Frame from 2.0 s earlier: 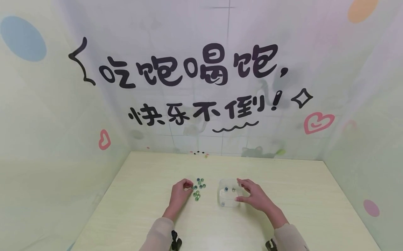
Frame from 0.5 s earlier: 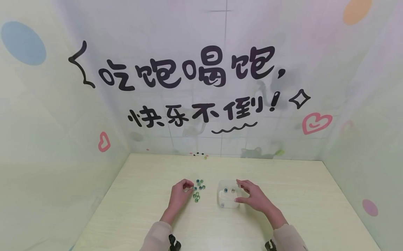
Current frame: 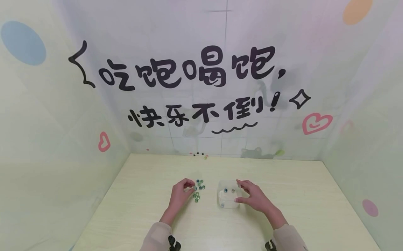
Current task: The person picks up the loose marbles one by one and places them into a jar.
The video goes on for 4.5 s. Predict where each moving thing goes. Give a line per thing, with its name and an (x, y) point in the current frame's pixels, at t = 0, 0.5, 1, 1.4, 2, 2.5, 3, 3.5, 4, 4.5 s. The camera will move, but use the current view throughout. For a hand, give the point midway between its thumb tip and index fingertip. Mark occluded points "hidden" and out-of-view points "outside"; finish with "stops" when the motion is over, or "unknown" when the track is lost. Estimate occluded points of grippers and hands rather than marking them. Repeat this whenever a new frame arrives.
green glass marble: (195, 188) (197, 186) (199, 186) (201, 186) (204, 187) (206, 188) (209, 189) (213, 190) (216, 190) (220, 192)
left hand: (189, 186) (191, 186) (193, 185) (195, 185) (199, 185) (201, 187) (204, 188) (207, 188) (211, 189) (215, 191)

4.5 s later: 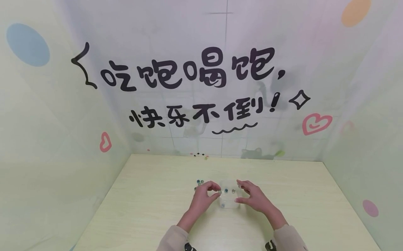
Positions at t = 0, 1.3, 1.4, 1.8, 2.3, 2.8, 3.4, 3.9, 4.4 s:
left hand: (215, 191) (206, 186) (204, 185) (200, 183) (194, 185) (190, 189) (190, 192) stops

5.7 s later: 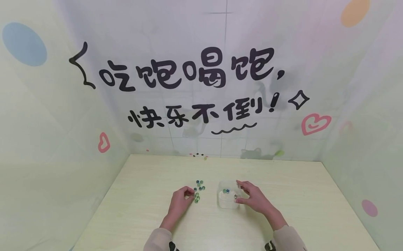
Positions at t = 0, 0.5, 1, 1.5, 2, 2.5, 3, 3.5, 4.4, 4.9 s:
green glass marble: (194, 195) (194, 193) (195, 192) (197, 190) (199, 189) (201, 188) (204, 188) (206, 188) (213, 191) (217, 193)
left hand: (189, 195) (189, 193) (190, 192) (192, 190) (194, 188) (196, 187) (198, 187) (201, 186) (207, 189) (212, 191)

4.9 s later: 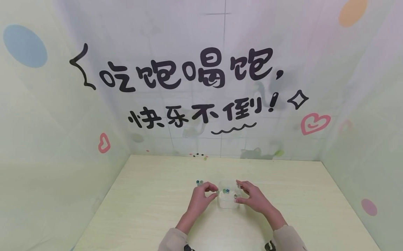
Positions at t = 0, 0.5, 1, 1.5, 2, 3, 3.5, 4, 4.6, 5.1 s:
green glass marble: (217, 192) (224, 199) hidden hidden hidden hidden hidden hidden hidden hidden
left hand: (212, 191) (214, 193) (208, 192) (202, 192) (197, 191) (192, 196) (191, 198) stops

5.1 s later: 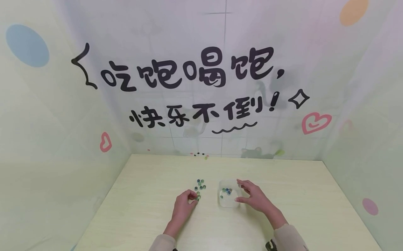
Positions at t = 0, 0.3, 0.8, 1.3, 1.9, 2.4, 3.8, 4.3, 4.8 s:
green glass marble: (198, 199) (198, 199) (198, 197) (199, 196) (201, 195) (204, 194) (213, 191) (216, 192) (219, 193)
left hand: (192, 199) (192, 198) (193, 198) (194, 196) (196, 194) (199, 193) (207, 190) (211, 190) (214, 191)

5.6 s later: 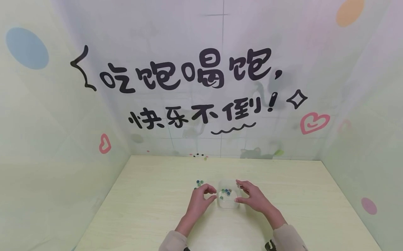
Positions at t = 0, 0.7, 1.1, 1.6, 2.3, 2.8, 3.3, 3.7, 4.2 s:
left hand: (211, 193) (205, 194) (202, 194) (199, 194) (195, 197) (194, 197) (195, 199) stops

